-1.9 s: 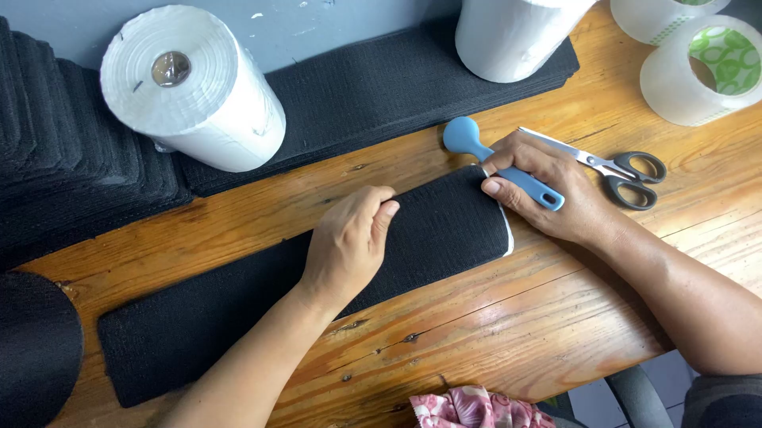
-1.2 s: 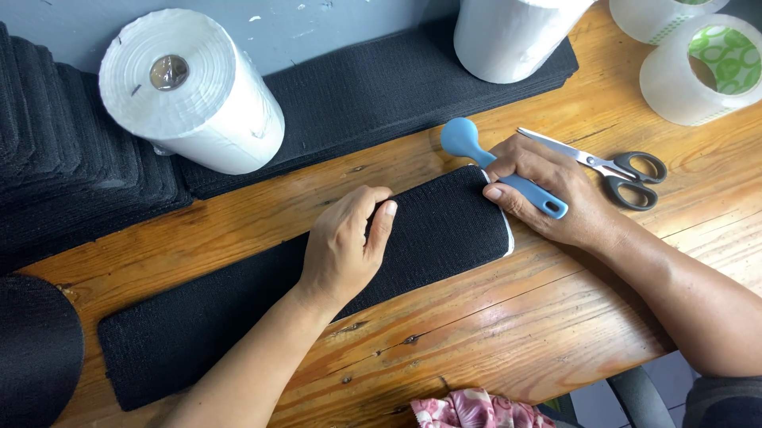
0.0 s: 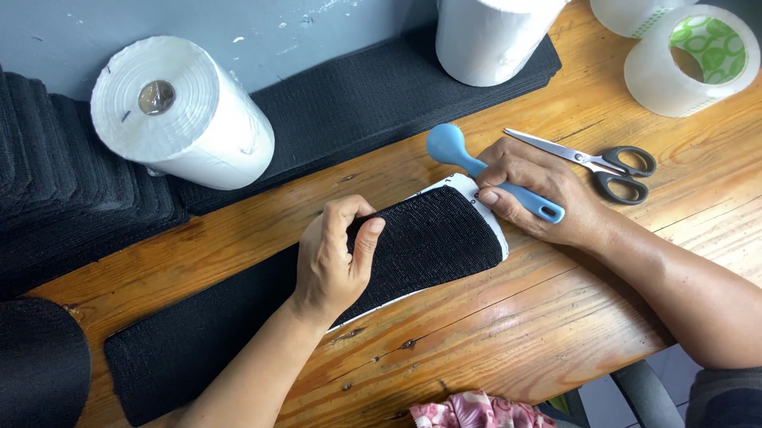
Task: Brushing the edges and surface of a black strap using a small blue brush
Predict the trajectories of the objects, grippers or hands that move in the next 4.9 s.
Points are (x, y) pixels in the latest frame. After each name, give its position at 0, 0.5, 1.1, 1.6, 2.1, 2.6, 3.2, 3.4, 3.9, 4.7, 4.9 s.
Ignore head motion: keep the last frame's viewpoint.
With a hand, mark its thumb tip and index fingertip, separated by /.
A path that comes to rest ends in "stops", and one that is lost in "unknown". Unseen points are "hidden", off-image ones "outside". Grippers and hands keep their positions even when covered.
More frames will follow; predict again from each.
left hand: (377, 221)/(368, 211) (381, 218)/(372, 205) (371, 202)/(359, 192) (367, 196)/(355, 188) (367, 197)/(353, 188) (378, 204)/(361, 188) (384, 206)/(376, 182) (379, 206)/(368, 194) (397, 217)/(388, 205) stops
right hand: (478, 192)/(475, 192) (478, 192)/(475, 193) (469, 184)/(478, 188) (468, 191)/(475, 196) (470, 193)/(474, 198) (469, 199)/(470, 198) (463, 200)/(473, 193) (462, 198)/(473, 194) (462, 192)/(467, 187) stops

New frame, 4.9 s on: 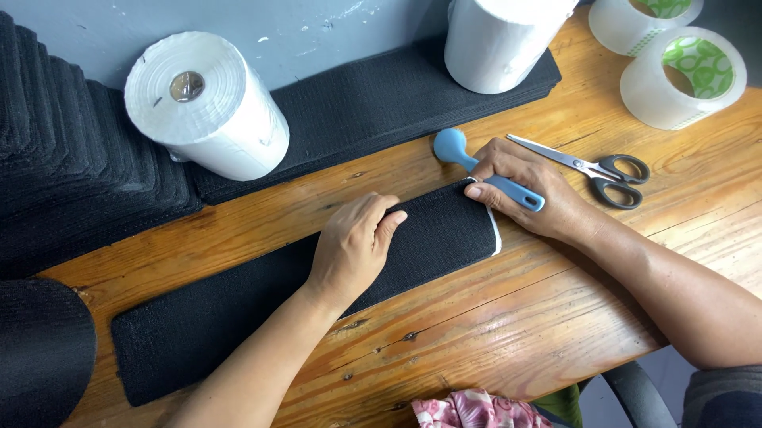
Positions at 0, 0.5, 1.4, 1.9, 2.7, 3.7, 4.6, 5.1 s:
small blue brush: (485, 171) (478, 175) (508, 146) (487, 165) (475, 172) (480, 169) (516, 128) (497, 138)
black strap with white backing: (310, 283) (311, 286) (345, 256) (311, 270) (292, 290) (286, 286) stops
left hand: (406, 213)/(398, 202) (402, 212)/(396, 207) (346, 220)/(334, 219) (326, 230)/(329, 216) (329, 232)/(321, 226) (319, 225)/(318, 222) stops
right hand: (464, 187)/(475, 187) (467, 195)/(476, 195) (495, 164)/(506, 161) (471, 190)/(472, 173) (454, 189)/(459, 182) (497, 189)/(476, 179) (523, 147)/(509, 115) (501, 146)/(495, 117)

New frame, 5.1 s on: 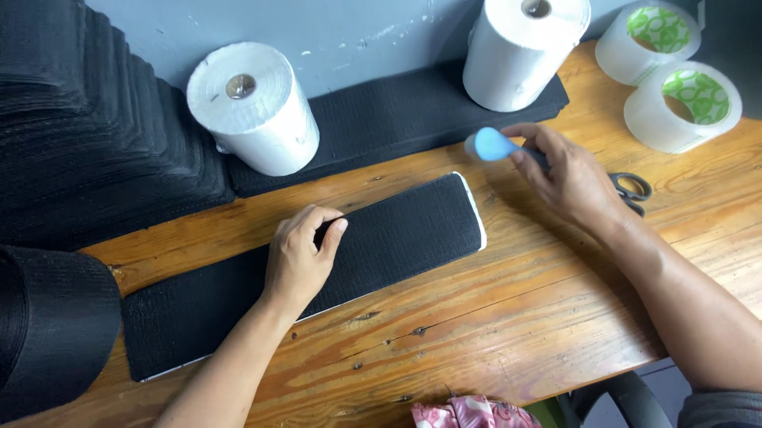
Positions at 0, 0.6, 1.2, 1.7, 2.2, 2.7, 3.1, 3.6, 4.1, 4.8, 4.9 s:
small blue brush: (510, 149) (560, 123) (554, 165) (540, 163) (541, 161) (533, 169) (525, 173) (529, 170) (516, 176) (523, 160) (521, 161)
right hand: (513, 156)/(508, 131) (563, 127)/(551, 97) (538, 171)/(539, 164) (509, 174)/(524, 154) (534, 152)/(525, 147) (507, 171)/(522, 159) (496, 186)/(516, 163) (509, 173)/(516, 158) (496, 189)/(507, 167) (503, 172)/(513, 145) (503, 174)/(512, 148)

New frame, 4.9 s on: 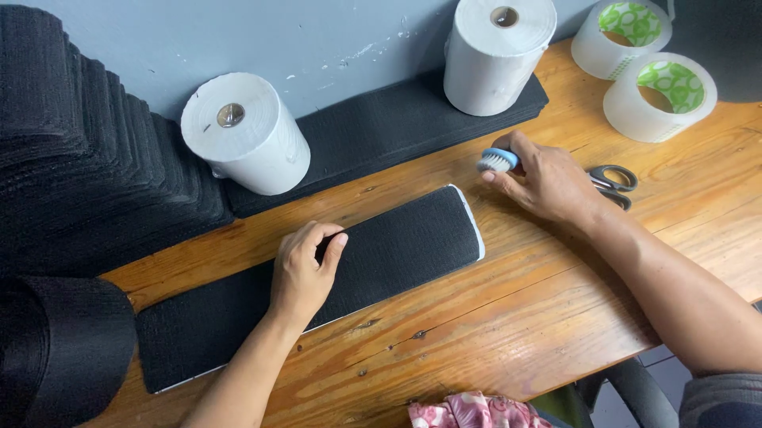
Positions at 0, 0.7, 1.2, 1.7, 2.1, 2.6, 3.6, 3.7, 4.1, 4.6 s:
small blue brush: (507, 163) (516, 177) (498, 189) (502, 183) (503, 181) (513, 170) (501, 177) stops
black strap with white backing: (314, 288) (319, 285) (324, 287) (326, 289) (329, 290) (340, 281) stops
right hand: (490, 176)/(497, 151) (474, 198)/(479, 175) (469, 211)/(467, 200) (469, 205)/(470, 195) (470, 202)/(468, 192) (475, 187)/(478, 188) (476, 194)/(493, 191) stops

